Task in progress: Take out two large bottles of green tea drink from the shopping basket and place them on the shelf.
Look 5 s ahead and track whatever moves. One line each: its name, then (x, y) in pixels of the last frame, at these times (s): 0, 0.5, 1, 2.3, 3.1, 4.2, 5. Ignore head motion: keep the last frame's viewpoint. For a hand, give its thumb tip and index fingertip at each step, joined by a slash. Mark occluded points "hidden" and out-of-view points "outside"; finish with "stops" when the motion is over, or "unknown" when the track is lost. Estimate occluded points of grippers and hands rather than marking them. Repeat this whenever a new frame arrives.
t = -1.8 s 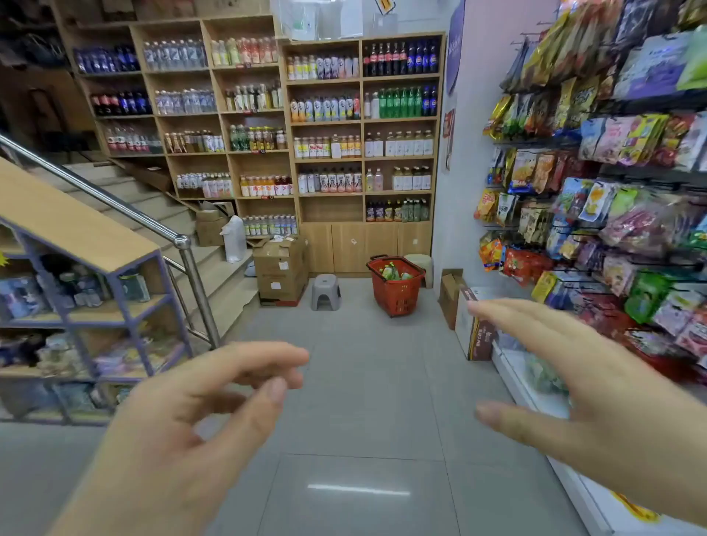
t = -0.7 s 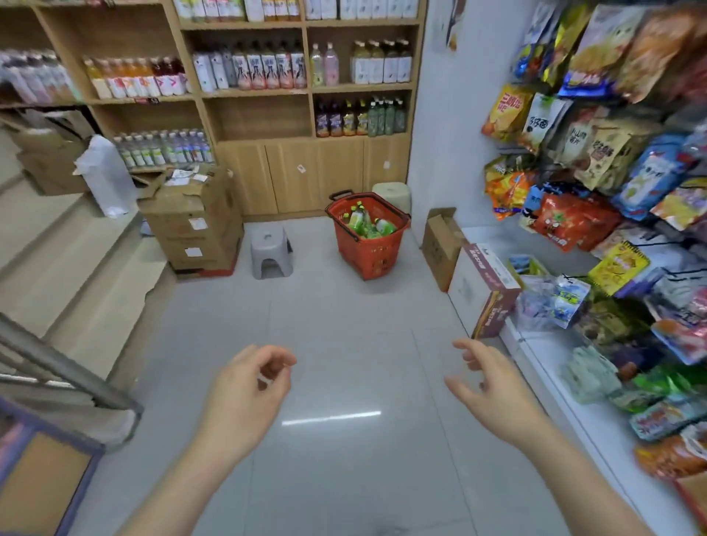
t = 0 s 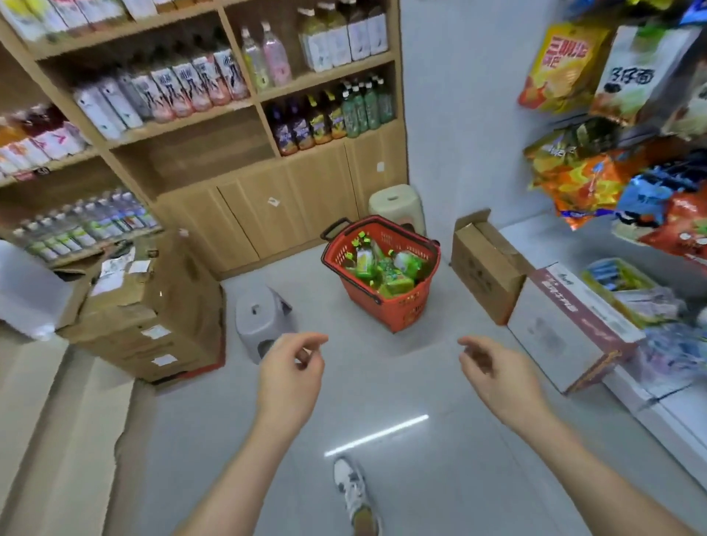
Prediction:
large green tea bottle: (365, 261) (365, 261) (365, 261) (363, 242) (368, 228) (298, 183) (219, 160)
large green tea bottle: (408, 264) (408, 264) (408, 264) (408, 264) (406, 259) (310, 183) (240, 157)
left hand: (315, 357)/(330, 343) (308, 197)/(309, 202) (334, 204)/(343, 204) (363, 226)/(367, 226) (363, 227)/(375, 212) (296, 189)/(301, 167) (226, 160)/(210, 149)
right hand: (463, 360)/(460, 346) (368, 216)/(371, 222) (356, 211)/(374, 218) (352, 239)/(373, 234) (391, 262)/(400, 245) (303, 174)/(317, 177) (236, 151)/(247, 143)

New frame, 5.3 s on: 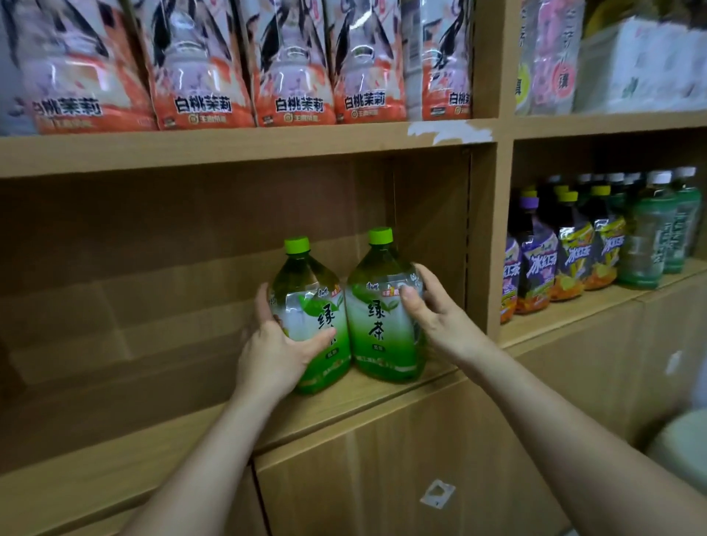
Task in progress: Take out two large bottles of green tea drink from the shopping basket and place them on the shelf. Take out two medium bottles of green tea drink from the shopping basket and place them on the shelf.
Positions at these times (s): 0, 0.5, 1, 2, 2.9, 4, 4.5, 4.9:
large green tea bottle: (309, 320) (310, 305) hidden hidden hidden hidden hidden (319, 301)
medium green tea bottle: hidden hidden hidden outside outside (312, 313) (233, 333) (230, 326)
medium green tea bottle: hidden hidden hidden outside hidden (434, 302) (294, 330) (282, 323)
left hand: (335, 327)/(269, 279) (321, 328)/(267, 287) outside outside outside (347, 285)/(328, 270) (279, 348)/(238, 316) (266, 367)/(224, 333)
right hand: (394, 291)/(405, 262) (396, 313)/(419, 266) outside outside outside (409, 279)/(441, 228) (280, 336)/(327, 274) (277, 360)/(300, 319)

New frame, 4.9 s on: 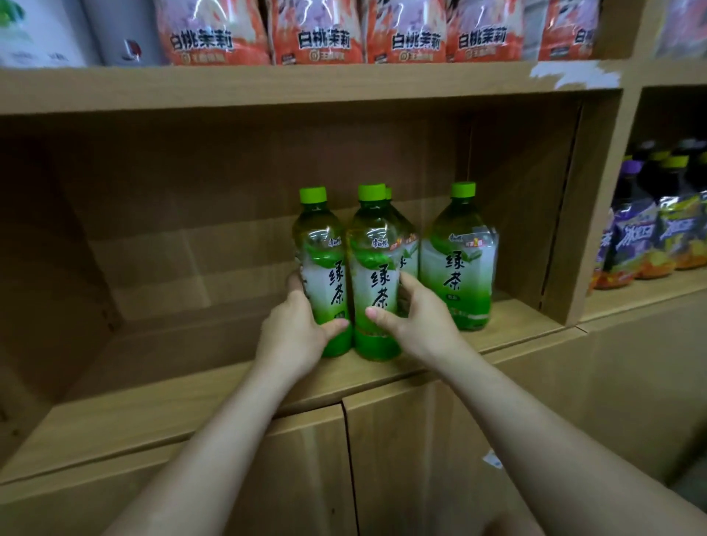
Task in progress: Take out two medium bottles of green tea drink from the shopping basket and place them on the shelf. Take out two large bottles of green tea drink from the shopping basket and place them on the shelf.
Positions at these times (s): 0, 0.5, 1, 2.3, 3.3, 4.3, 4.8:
medium green tea bottle: (323, 274) (322, 240) stops
medium green tea bottle: (376, 274) (382, 260) stops
large green grape tea bottle with pale label: hidden hidden hidden hidden hidden outside (348, 319)
large yellow-green plum tea bottle: hidden hidden hidden hidden hidden (608, 416) (247, 339)
left hand: (349, 318)/(308, 283) (601, 381)/(633, 374) outside unknown
right hand: (361, 311)/(380, 276) (647, 370)/(626, 368) unknown

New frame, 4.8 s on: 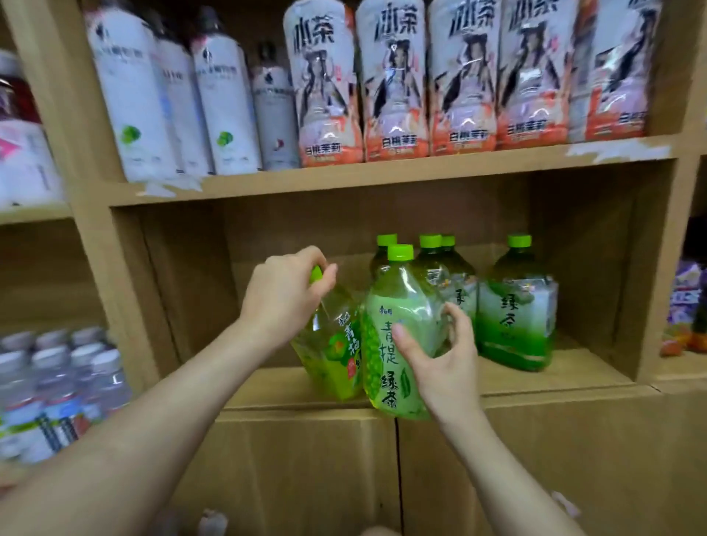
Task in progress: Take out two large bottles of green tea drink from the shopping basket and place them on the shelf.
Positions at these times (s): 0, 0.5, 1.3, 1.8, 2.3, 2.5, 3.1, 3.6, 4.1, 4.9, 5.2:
large green tea bottle: (460, 285) (460, 285) (460, 285) (460, 285) (460, 285) (460, 285) (460, 285) (463, 298) (527, 304) (272, 341) (269, 341)
large green tea bottle: (517, 309) (517, 309) (517, 309) (517, 309) (530, 333) (525, 326) (265, 349) (269, 343) (271, 339) (198, 336) (195, 330)
large green grape tea bottle with pale label: (402, 337) (374, 329) (344, 320) stops
large yellow-green plum tea bottle: (329, 337) (321, 321) (297, 293) stops
left hand: (336, 260)/(323, 273) (337, 318)/(304, 277) (309, 317)/(290, 274) (453, 321)/(431, 252) (489, 332)/(463, 271) (575, 380)/(485, 302) (307, 370)/(231, 324) (301, 361)/(245, 319) (308, 362)/(243, 320) (225, 367)/(187, 306) (218, 361)/(199, 302)
right hand: (391, 333)/(435, 298) (358, 333)/(418, 300) (347, 346)/(375, 297) (503, 310)/(571, 267) (531, 343)/(531, 297) (536, 319)/(543, 287) (368, 297)/(373, 270) (447, 305)/(462, 288) (502, 300)/(545, 265) (232, 336)/(292, 307) (237, 338)/(288, 306)

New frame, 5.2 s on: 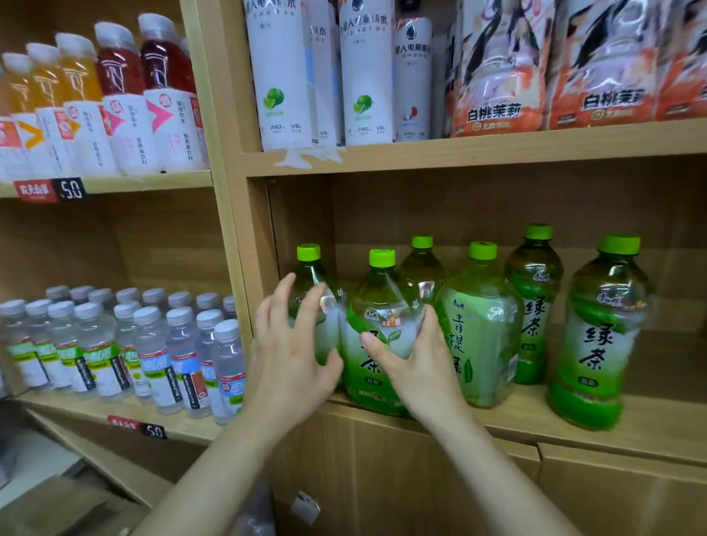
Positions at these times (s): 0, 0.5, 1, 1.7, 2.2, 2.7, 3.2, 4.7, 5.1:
medium green tea bottle: (531, 306) (531, 306) (531, 306) (658, 323) (636, 300) (638, 278) (640, 278) (653, 279) (653, 279)
medium green tea bottle: (600, 334) (600, 334) (624, 332) outside outside (693, 283) (701, 284) outside outside
large green grape tea bottle with pale label: (478, 328) (478, 328) (480, 330) (476, 316) (476, 316) (476, 316) (476, 316) (487, 316) (551, 321)
large yellow-green plum tea bottle: (423, 274) (423, 274) (423, 274) (423, 274) (423, 274) (423, 274) (423, 274) (423, 274) (445, 324)
left hand: (335, 352)/(322, 286) (523, 310)/(521, 263) (514, 264)/(496, 258) (702, 294)/(665, 214) (674, 341)/(626, 312) (654, 317)/(624, 294) (634, 315)/(657, 299) (487, 353)/(469, 274) (447, 285)/(445, 244)
right hand: (361, 333)/(409, 301) (579, 316)/(677, 259) (582, 329)/(647, 276) (705, 364)/outside (691, 325)/outside (674, 303)/outside (700, 317)/(699, 296) (470, 329)/(511, 275) (543, 320)/(579, 271)

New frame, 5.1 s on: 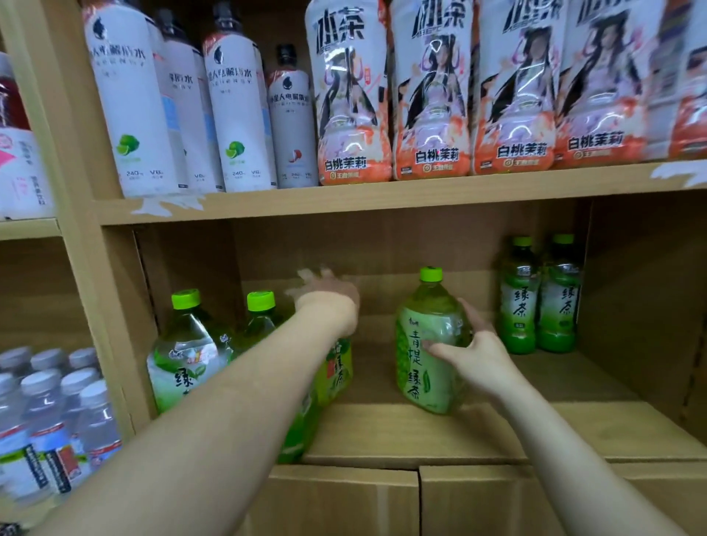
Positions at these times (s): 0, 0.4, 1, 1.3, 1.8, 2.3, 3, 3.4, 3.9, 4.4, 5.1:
large green tea bottle: (276, 381) (276, 381) (276, 381) (276, 381) (276, 381) (276, 381) (294, 367) (304, 344) (299, 336) (238, 329) (236, 335)
large green tea bottle: (188, 356) (188, 356) (188, 356) (188, 356) (188, 356) (188, 356) (211, 363) (247, 322) (259, 308) (266, 303) (266, 303)
large green grape tea bottle with pale label: (431, 345) (440, 341) (436, 324) (426, 307) stops
large yellow-green plum tea bottle: (335, 359) (373, 347) (377, 327) (374, 308) stops
left hand: (337, 319)/(337, 279) (362, 288)/(397, 267) (397, 345)/(349, 317) (384, 333)/(347, 313) (387, 353)/(371, 317) (222, 338)/(203, 297) (241, 400)/(207, 321) (262, 352)/(247, 288) (247, 325)/(245, 284) (236, 349)/(242, 295) (364, 338)/(378, 328)
right hand: (419, 346)/(450, 296) (448, 341)/(463, 296) (426, 335)/(458, 309) (420, 313)/(450, 301) (428, 328)/(445, 311) (271, 411)/(313, 322) (276, 383)/(324, 313) (294, 356)/(334, 302) (290, 351)/(328, 314) (270, 370)/(265, 331) (403, 360)/(390, 336)

